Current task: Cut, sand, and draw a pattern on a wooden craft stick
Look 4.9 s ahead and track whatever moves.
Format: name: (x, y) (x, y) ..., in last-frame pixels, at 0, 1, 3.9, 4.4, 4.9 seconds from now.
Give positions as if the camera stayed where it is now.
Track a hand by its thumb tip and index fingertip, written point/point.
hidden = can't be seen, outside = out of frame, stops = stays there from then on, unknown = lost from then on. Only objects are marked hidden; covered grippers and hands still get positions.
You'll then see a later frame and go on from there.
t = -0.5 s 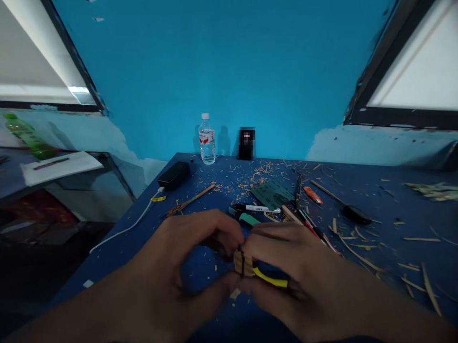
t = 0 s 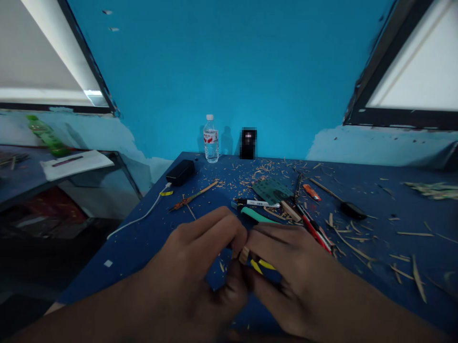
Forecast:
flat wooden craft stick: hidden hidden (192, 246) (207, 256) (209, 214)
bundle of wooden craft sticks: (245, 255) hidden (263, 220) (251, 203) (251, 203)
left hand: (232, 266)/(238, 262) (232, 234)/(235, 239) (179, 226)/(176, 226) (187, 259)/(191, 247) (194, 239)/(196, 236)
right hand: (247, 271)/(238, 267) (223, 246)/(239, 244) (286, 197)/(283, 202) unknown

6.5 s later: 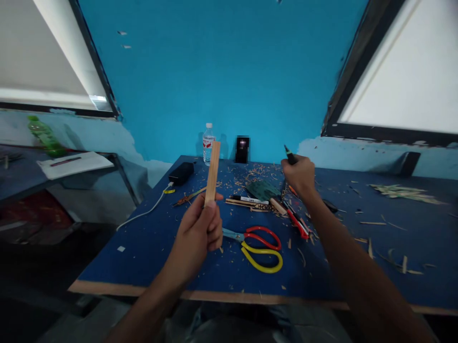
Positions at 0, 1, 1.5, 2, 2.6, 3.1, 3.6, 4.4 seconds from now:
flat wooden craft stick: (212, 176) (223, 197) (236, 176) (216, 187) (221, 196) (199, 205) (209, 220) (212, 232)
green and black utility knife: (291, 157) (272, 171) (280, 200) (264, 216) (239, 199) (235, 177) (239, 194) (246, 222)
left hand: (226, 206)/(229, 207) (224, 223)/(226, 223) (204, 195)/(203, 181) (228, 203)/(224, 203) (232, 211)/(227, 228) (205, 214)/(211, 223) (220, 242)/(221, 242) (220, 225)/(223, 221)
right hand: (279, 164)/(285, 167) (257, 163)/(255, 167) (262, 188)/(260, 197) (258, 220)/(262, 218) (236, 197)/(244, 192) (230, 183)/(237, 181) unknown

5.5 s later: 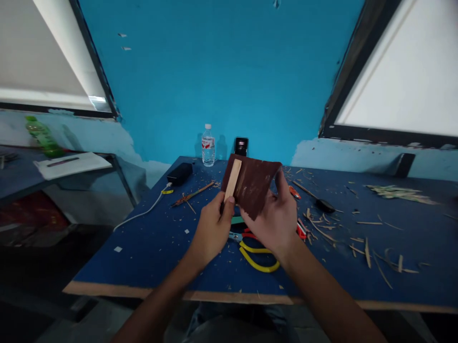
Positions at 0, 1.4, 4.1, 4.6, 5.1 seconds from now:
flat wooden craft stick: (231, 186) (257, 233) (230, 203) (221, 200) (209, 181)
green-backed brown sandpaper sheet: (252, 184) (318, 205) hidden (265, 189) (247, 235)
left hand: (236, 197)/(234, 208) (241, 249)/(244, 249) (224, 228)/(228, 226) (232, 212)/(227, 194) (217, 179)/(213, 177)
right hand: (271, 172)/(242, 174) (285, 166)/(284, 205) unknown

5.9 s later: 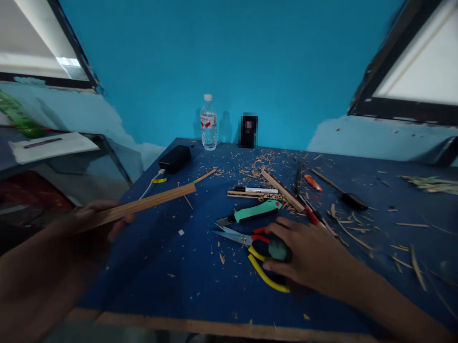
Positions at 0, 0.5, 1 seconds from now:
green-backed brown sandpaper sheet: (276, 249) (272, 219) (289, 261)
scissors with red and yellow handles: (258, 252) (254, 218) (257, 200)
right hand: (268, 261)/(268, 238) (262, 223)/(262, 212) (289, 261)/(284, 243)

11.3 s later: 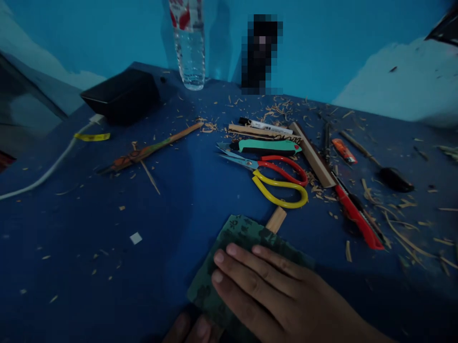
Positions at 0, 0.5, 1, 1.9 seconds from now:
flat wooden craft stick: hidden hidden (234, 294) (316, 336)
green-backed brown sandpaper sheet: (243, 267) (263, 242) (273, 257) hidden
right hand: (238, 339)/(211, 280) (260, 331)/(245, 239) (272, 238)/(277, 200) unknown

